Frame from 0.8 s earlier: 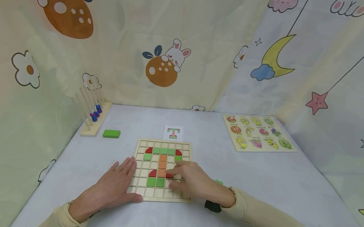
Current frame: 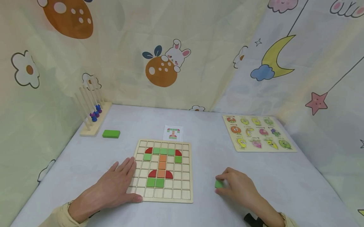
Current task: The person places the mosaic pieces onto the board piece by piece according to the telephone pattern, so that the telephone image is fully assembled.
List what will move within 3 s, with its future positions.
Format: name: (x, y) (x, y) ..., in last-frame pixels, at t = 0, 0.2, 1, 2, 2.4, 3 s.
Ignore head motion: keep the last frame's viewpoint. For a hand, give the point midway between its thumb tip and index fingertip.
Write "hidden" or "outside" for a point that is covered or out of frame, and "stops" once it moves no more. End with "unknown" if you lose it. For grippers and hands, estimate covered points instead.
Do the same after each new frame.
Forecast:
green square mosaic tile: (219, 184) (219, 184) (206, 182) (170, 183) stops
right hand: (218, 188) (219, 188) (207, 184) (168, 187) stops

